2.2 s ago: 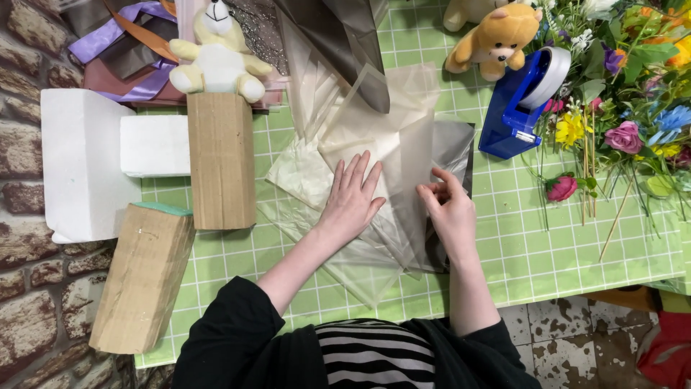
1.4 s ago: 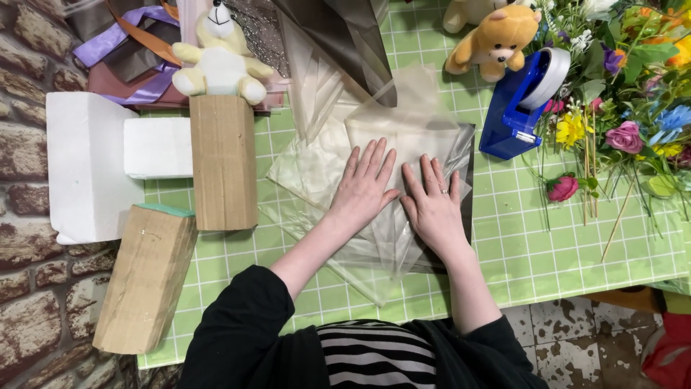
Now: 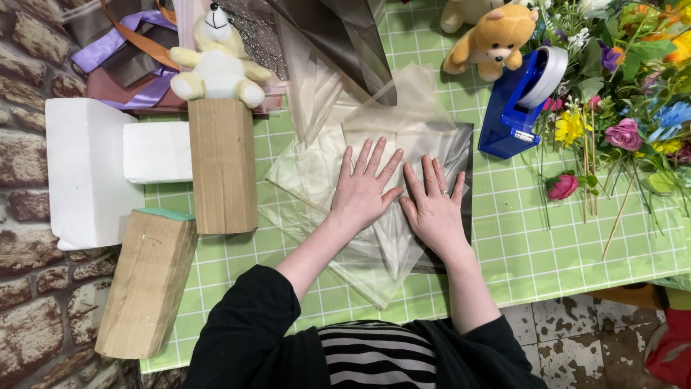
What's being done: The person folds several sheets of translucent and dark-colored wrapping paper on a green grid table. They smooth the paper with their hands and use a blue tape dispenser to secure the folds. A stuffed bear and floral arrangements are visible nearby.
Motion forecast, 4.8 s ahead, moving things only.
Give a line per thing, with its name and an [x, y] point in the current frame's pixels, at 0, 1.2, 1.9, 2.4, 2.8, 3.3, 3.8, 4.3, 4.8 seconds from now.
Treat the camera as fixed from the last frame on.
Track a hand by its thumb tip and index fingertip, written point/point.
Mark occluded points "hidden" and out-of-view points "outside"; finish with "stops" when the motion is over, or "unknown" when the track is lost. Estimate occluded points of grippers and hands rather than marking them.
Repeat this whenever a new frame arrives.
right hand: [400, 198]/[405, 167] [526, 121]/[531, 121] [513, 146]/[515, 150] [506, 150]/[506, 154] [427, 140]/[416, 132] [412, 141]/[399, 132] [408, 142]/[398, 132] [410, 139]/[397, 131] [417, 140]/[411, 120]

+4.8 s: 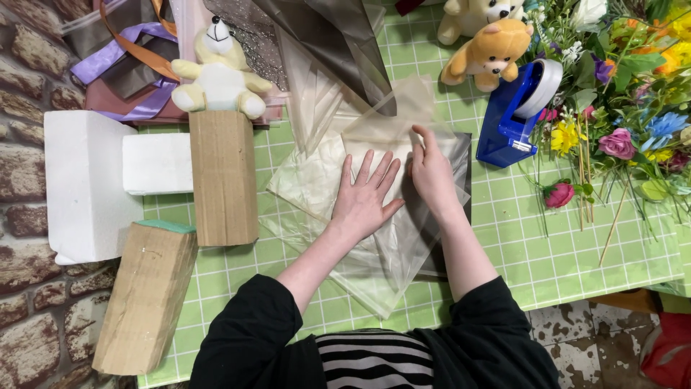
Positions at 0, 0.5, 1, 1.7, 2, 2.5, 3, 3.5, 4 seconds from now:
translucent cream wrapping sheet: [403, 171] [402, 170] [404, 170] [367, 98] [303, 53] stops
translucent cream wrapping sheet: hidden hidden hidden hidden [353, 179] [365, 192] [437, 146] [369, 151] [377, 193]
left hand: [405, 203]/[398, 162] [404, 202]/[397, 162] [406, 203]/[399, 161] [397, 201]/[391, 162] [402, 199]/[388, 156] [409, 210]/[398, 169] [395, 203]/[389, 173] [365, 192]/[367, 173] [369, 195]/[364, 160]
right hand: [418, 150]/[411, 129] [421, 152]/[405, 127] [431, 181]/[435, 182] [422, 96]/[426, 85] [374, 46]/[378, 28] [438, 157]/[450, 133] [578, 152]/[581, 151] [391, 245]/[390, 227] [476, 186]/[483, 173]

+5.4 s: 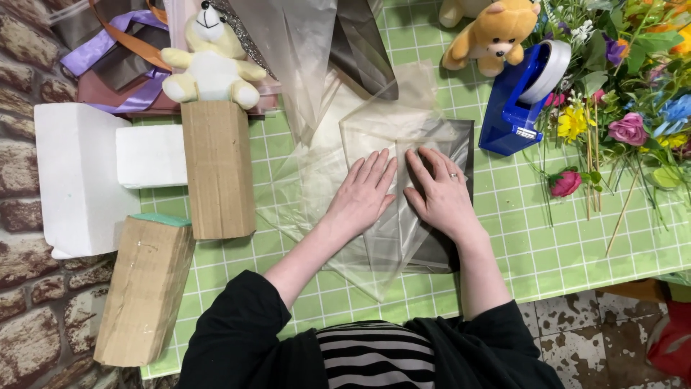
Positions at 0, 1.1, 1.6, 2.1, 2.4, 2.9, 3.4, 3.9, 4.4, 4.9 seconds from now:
left hand: [394, 196]/[395, 161] [404, 188]/[398, 147] [402, 184]/[390, 152] [397, 181]/[391, 149] [397, 180]/[401, 147] [397, 182]/[396, 153] stops
right hand: [406, 190]/[408, 154] [396, 190]/[402, 153] [397, 188]/[402, 151] [396, 187]/[401, 150] [396, 188]/[401, 151] [396, 188]/[406, 149] [547, 134]/[552, 125] [538, 117]/[540, 117] [523, 150]/[522, 151] [507, 156]/[508, 157]

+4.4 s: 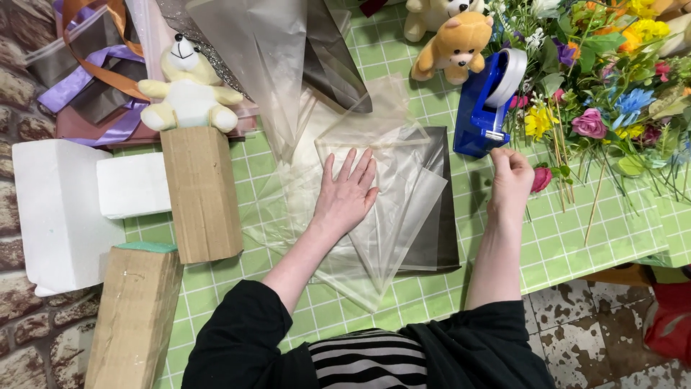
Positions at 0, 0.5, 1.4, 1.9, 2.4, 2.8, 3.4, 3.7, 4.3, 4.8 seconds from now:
left hand: [376, 190]/[372, 162] [376, 189]/[371, 162] [380, 190]/[373, 163] [379, 189]/[373, 161] [379, 189]/[374, 161] [379, 189]/[374, 163] [378, 188]/[374, 160] [380, 184]/[377, 158] [368, 217]/[352, 182] [363, 266]/[356, 230]
right hand: [493, 149]/[492, 150] [480, 155]/[482, 157] [379, 144]/[382, 145] [377, 144]/[380, 146] [377, 144]/[381, 145] [374, 148]/[380, 147] [382, 131]/[395, 130] [381, 164]/[374, 145] [344, 169]/[334, 141] [340, 163]/[328, 138]

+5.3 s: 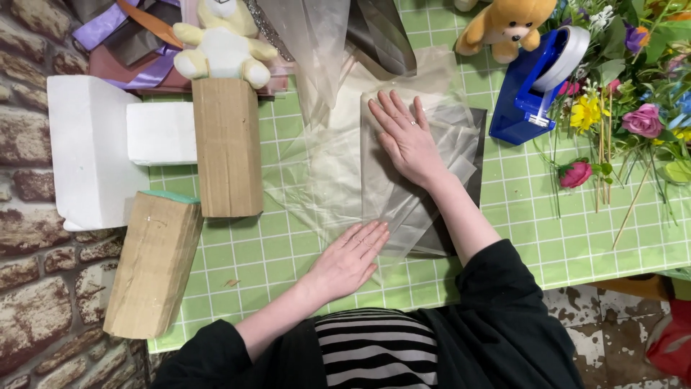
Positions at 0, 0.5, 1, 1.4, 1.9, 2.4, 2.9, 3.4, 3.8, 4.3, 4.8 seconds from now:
translucent cream wrapping sheet: [410, 160] [410, 155] [417, 154] [413, 152] [413, 153] [402, 95] outside [306, 8] stops
flat dark translucent wrapping sheets: [432, 221] [432, 221] [432, 221] [432, 221] [432, 221] [432, 221] [432, 221] [432, 221] [432, 221] [432, 221] [437, 179]
dark wrapping paper cone: [379, 35] [379, 35] [379, 35] [379, 35] [379, 35] [379, 35] [379, 35] [379, 35] [382, 18] [384, 24] [384, 24]
left hand: [377, 265]/[387, 235] [382, 270]/[389, 236] [381, 270]/[389, 236] [376, 248]/[385, 217] [387, 158]/[360, 132] [350, 149]/[345, 131] [345, 159]/[349, 150] [354, 162]/[359, 152] [353, 164]/[359, 154] [387, 186]/[382, 150] [388, 189]/[381, 151]
right hand: [379, 135]/[369, 104] [368, 212]/[363, 160] [418, 122]/[436, 76] [493, 123]/[490, 116] [453, 159]/[487, 134] [410, 170]/[425, 138] [341, 25]/[359, 1] [407, 73]/[412, 54] [409, 42]/[412, 29] [468, 135]/[481, 117] [461, 148]/[463, 144]

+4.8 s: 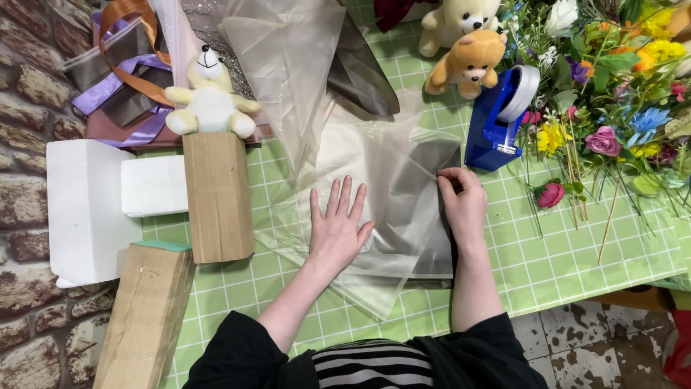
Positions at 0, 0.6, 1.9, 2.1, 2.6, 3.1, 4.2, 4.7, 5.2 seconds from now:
flat dark translucent wrapping sheets: [416, 211] [416, 211] [551, 197] [489, 183] [366, 217] [368, 226] [380, 223] [373, 223] [373, 223]
dark wrapping paper cone: [358, 71] [358, 71] [358, 71] [358, 71] [358, 71] [358, 71] [358, 71] [358, 71] [362, 29]
left hand: [374, 222]/[365, 186] [374, 222]/[365, 186] [388, 235]/[384, 210] [395, 234]/[384, 225] [296, 193]/[326, 185] [327, 213]/[334, 200] [322, 211]/[324, 198] [233, 196]/[234, 180] [240, 185]/[184, 157]
right hand: [439, 178]/[440, 174] [451, 187]/[452, 163] [672, 238]/[676, 232] [623, 228]/[638, 231] [435, 185]/[444, 177] [443, 181]/[464, 159] [462, 182]/[457, 162] [406, 92]/[416, 77] [406, 50]/[402, 37]

